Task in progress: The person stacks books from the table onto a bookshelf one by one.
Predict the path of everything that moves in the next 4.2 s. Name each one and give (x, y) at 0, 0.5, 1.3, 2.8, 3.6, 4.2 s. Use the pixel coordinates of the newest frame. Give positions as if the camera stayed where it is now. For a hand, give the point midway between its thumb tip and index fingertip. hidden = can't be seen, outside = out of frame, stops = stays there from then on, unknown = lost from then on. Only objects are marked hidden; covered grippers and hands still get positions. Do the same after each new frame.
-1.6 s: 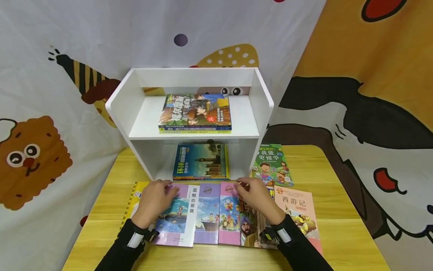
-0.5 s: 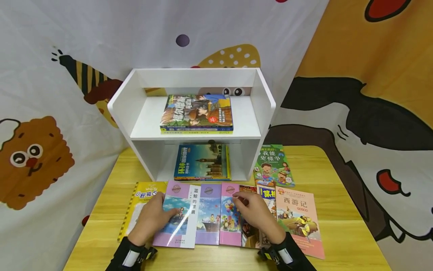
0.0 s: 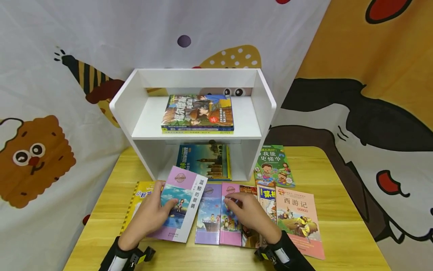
purple and white book with whale cover: (178, 204) (193, 192) (207, 188) (204, 154) (197, 131) (197, 122)
left hand: (176, 194) (189, 185) (184, 181) (174, 163) (167, 142) (171, 134)
right hand: (226, 201) (212, 195) (230, 174) (241, 162) (232, 137) (229, 132)

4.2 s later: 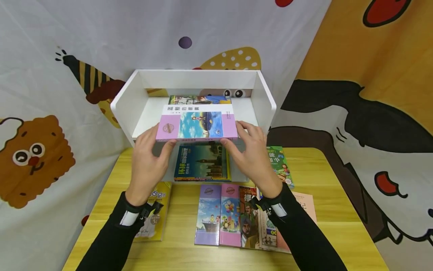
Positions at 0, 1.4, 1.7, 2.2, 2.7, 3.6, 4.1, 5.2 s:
purple and white book with whale cover: (198, 123) (198, 109) stops
green cartoon children's book: (277, 165) (277, 165) (277, 165) (277, 165) (277, 165) (271, 166) (271, 166) (299, 142)
left hand: (172, 134) (168, 124) (167, 124) (164, 139) (176, 172) (178, 206) stops
right hand: (229, 133) (230, 122) (230, 122) (243, 138) (269, 159) (284, 174) (281, 178) (312, 153)

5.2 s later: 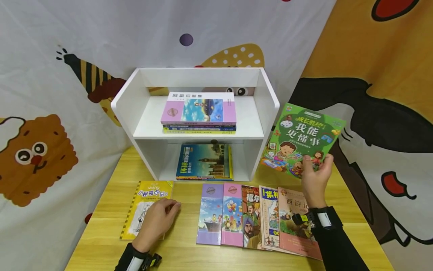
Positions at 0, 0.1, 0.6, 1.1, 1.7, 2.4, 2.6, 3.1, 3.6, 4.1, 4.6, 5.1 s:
green cartoon children's book: (302, 142) (313, 144) (254, 176) (223, 198) (212, 193) (209, 186) (209, 187) (208, 187) (203, 177) (202, 178) (202, 174) (203, 170)
left hand: (181, 206) (181, 205) (187, 196) (197, 191) (183, 187) (181, 182) (182, 183) (185, 193) (183, 185) stops
right hand: (316, 153) (325, 155) (279, 176) (240, 190) (243, 181) (240, 182) (243, 180) (239, 192) (231, 183) stops

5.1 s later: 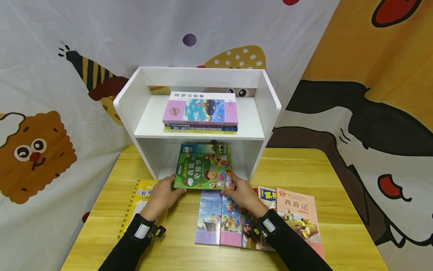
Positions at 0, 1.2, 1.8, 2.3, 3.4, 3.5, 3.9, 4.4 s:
green cartoon children's book: (203, 170) (204, 162) stops
left hand: (183, 183) (182, 180) (181, 180) (181, 178) (184, 179) (185, 182) (181, 191) (156, 197)
right hand: (229, 182) (228, 175) (228, 174) (228, 173) (233, 180) (234, 182) (236, 190) (235, 194)

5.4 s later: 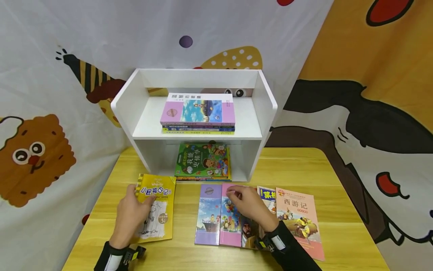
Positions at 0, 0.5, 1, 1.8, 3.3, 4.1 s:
yellow Diary of a Wimpy Kid book: (155, 207) (168, 196) (192, 198) (206, 198) (200, 173) (198, 156)
left hand: (148, 192) (166, 185) (187, 197) (190, 186) (170, 173) (171, 167)
right hand: (229, 194) (215, 195) (208, 199) (222, 187) (240, 177) (237, 166)

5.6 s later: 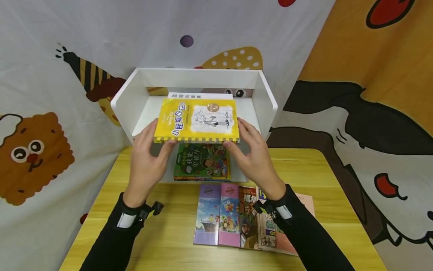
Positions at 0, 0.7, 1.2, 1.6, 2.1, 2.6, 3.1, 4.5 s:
yellow Diary of a Wimpy Kid book: (198, 120) (198, 112) (198, 110) (198, 107) (198, 104) stops
left hand: (169, 132) (169, 125) (171, 123) (171, 122) (169, 120) (165, 119) (164, 127) (224, 208)
right hand: (234, 133) (234, 125) (232, 122) (232, 120) (232, 118) (233, 116) (241, 125) (240, 199)

